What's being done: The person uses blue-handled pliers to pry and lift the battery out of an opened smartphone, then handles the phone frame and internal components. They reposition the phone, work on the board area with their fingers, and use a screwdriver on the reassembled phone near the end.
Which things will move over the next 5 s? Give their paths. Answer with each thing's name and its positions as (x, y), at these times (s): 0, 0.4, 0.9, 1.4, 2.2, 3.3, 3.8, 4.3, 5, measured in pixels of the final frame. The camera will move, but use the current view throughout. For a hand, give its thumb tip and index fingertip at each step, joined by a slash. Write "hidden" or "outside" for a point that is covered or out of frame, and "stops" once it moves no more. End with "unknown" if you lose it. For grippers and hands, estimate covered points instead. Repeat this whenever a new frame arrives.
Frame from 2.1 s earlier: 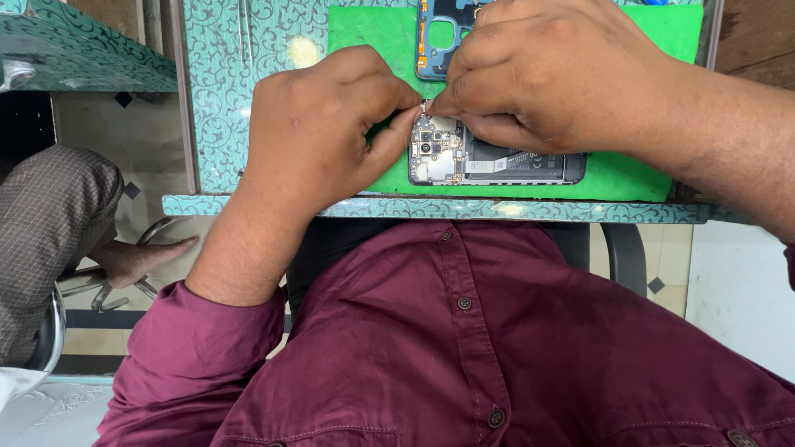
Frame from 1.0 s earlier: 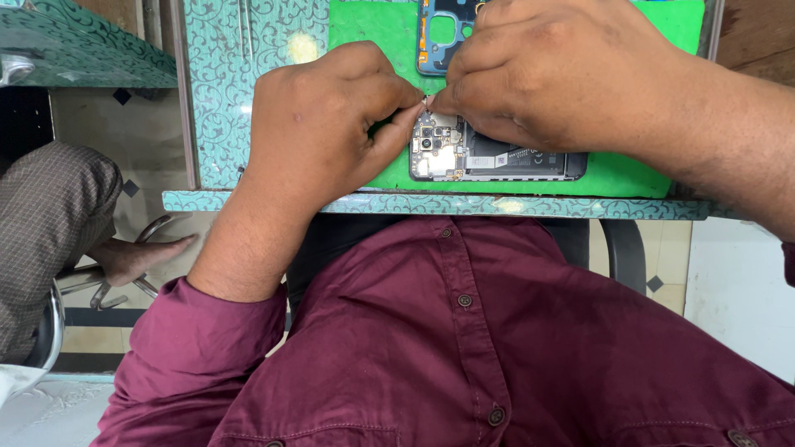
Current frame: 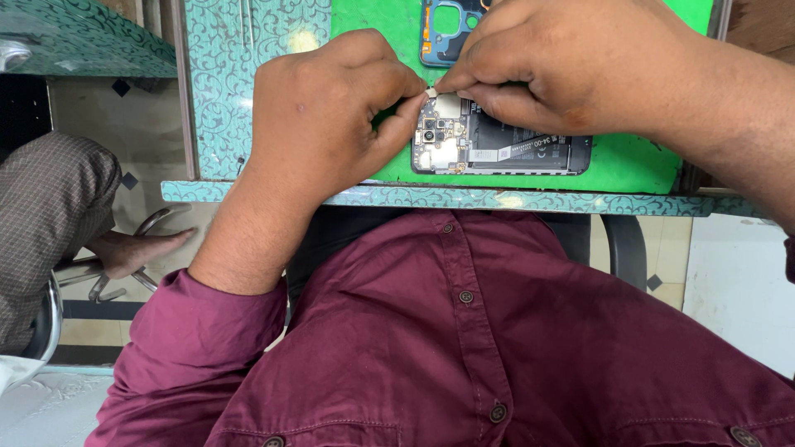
fingerprint sensor with orange flex cable: hidden hidden hidden hidden outside outside outside (519, 7) (520, 17)
tiny silver phone component: (431, 93) (430, 94) (427, 94) (425, 97) (438, 92) (450, 82) hidden hidden hidden
left hand: (416, 101)/(405, 99) (414, 102)/(406, 100) (409, 104)/(406, 99) (403, 108)/(409, 99) (398, 117)/(414, 107) (397, 63)/(425, 55) outside (519, 7)/outside (517, 23)/(517, 0)
right hand: (475, 103)/(451, 90) (471, 111)/(461, 96) (472, 117)/(446, 104) (480, 113)/(444, 100) (508, 57)/(489, 39) unknown

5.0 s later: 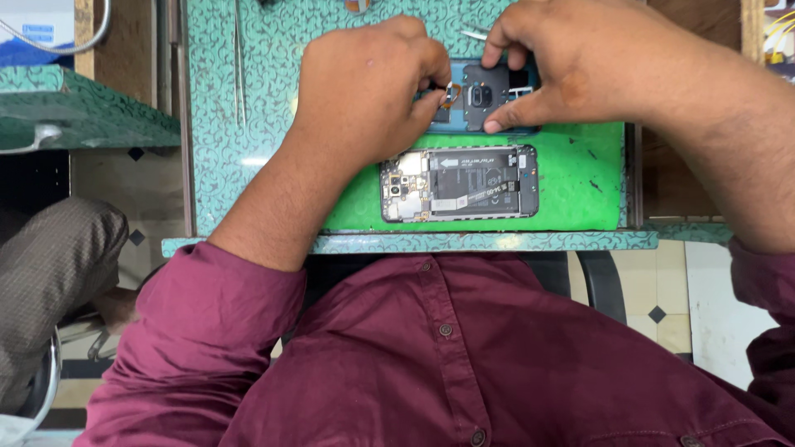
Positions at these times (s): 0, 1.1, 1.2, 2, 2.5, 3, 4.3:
fingerprint sensor with orange flex cable: (450, 94) (435, 173) (438, 176) (437, 179) (432, 182) (431, 183) (435, 188)
left hand: (440, 103)/(436, 87) (419, 181)/(404, 155) (423, 186)/(411, 158) (424, 187)/(422, 155) (420, 167)/(417, 156) (424, 173)/(417, 157) (418, 168)/(405, 89)
right hand: (496, 131)/(500, 52) (467, 171)/(453, 153) (465, 173)/(448, 159) (483, 193)/(461, 182) (485, 197)/(461, 187) (481, 190)/(462, 181) (475, 197)/(453, 189)

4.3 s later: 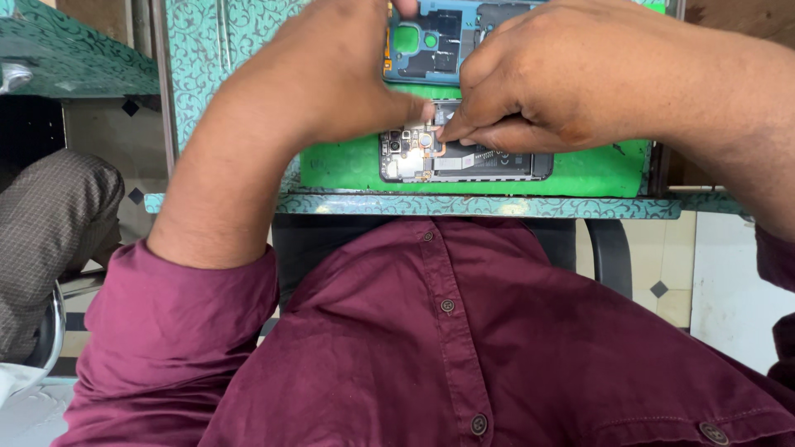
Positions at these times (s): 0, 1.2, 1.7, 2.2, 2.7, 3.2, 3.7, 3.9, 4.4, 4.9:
black motherboard cover with camera lens: (499, 16) (499, 16) (499, 33) (499, 47) (501, 48) (509, 42) stops
left hand: (414, 118)/(401, 18) (419, 127)/(401, 13) (424, 127)/(406, 3) (412, 82)/outside (460, 70)/outside (470, 65)/outside (477, 73)/(472, 1) (477, 59)/(470, 3) (487, 32)/(466, 12) (487, 32)/(471, 1)
right hand: (476, 151)/(453, 141) (475, 148)/(469, 132) (486, 134)/(470, 119) (522, 53)/(535, 8) (507, 84)/(535, 5) (507, 83)/outside (515, 64)/outside (522, 17)/outside (522, 14)/(518, 7) (523, 21)/(522, 5)

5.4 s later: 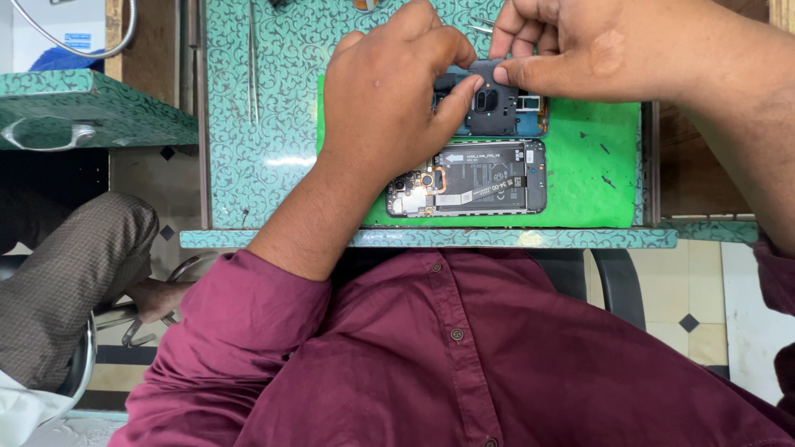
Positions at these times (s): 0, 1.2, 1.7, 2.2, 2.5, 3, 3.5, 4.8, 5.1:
fingerprint sensor with orange flex cable: (434, 180) (434, 180) (434, 180) (434, 180) (434, 180) (434, 180) (434, 180) (411, 183) (419, 177)
black motherboard cover with camera lens: (491, 98) hidden hidden (488, 64) (485, 70) (486, 71) (488, 68) (357, 186) (373, 184)
left hand: (478, 87)/(461, 65) (447, 64)/(417, 25) unknown

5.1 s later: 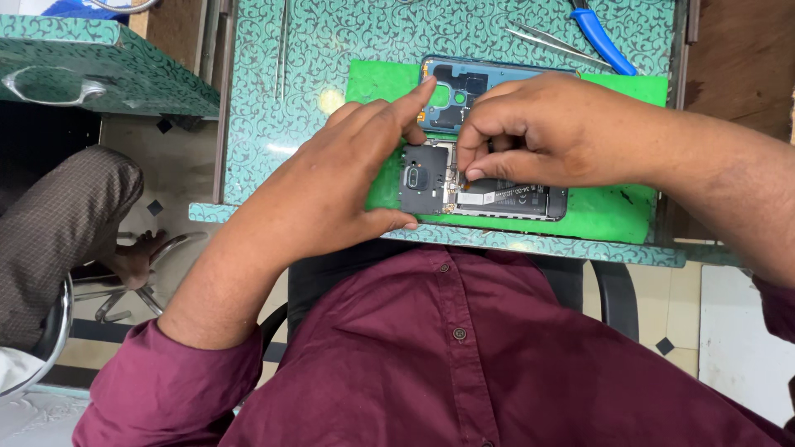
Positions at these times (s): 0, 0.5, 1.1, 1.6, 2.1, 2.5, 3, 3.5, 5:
fingerprint sensor with orange flex cable: (461, 178) (459, 173) (461, 176) (463, 175) (461, 176) (461, 175) (464, 168) (452, 164) (452, 164)
black motherboard cover with camera lens: (422, 179) (431, 169) (434, 171) (435, 174) (440, 184) (441, 176) (448, 176) (442, 152) (431, 138)
left hand: (406, 231)/(432, 78) (415, 223)/(446, 80) (422, 219)/(446, 95) (425, 203)/(441, 149) (435, 203)/(446, 167) (442, 202)/(450, 160) (434, 183)/(449, 163) (421, 180)/(435, 156) (427, 186)/(426, 152)
right hand: (479, 179)/(469, 167) (474, 168)/(469, 156) (476, 170)/(467, 158) (478, 167)/(469, 156) (476, 167)/(468, 157) (476, 165)/(469, 155) (484, 154)/(475, 144) (486, 163)/(460, 148) (577, 9)/(591, 11)

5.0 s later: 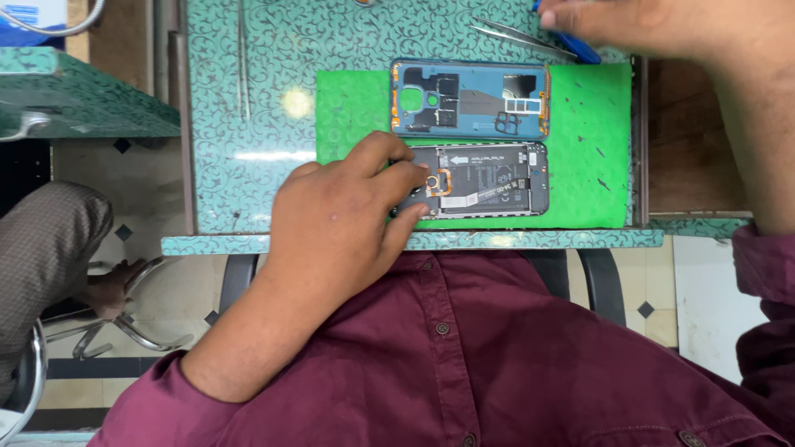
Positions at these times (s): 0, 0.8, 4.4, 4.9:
right hand: (555, 14)/(567, 14) (525, 47)/(532, 37) outside outside

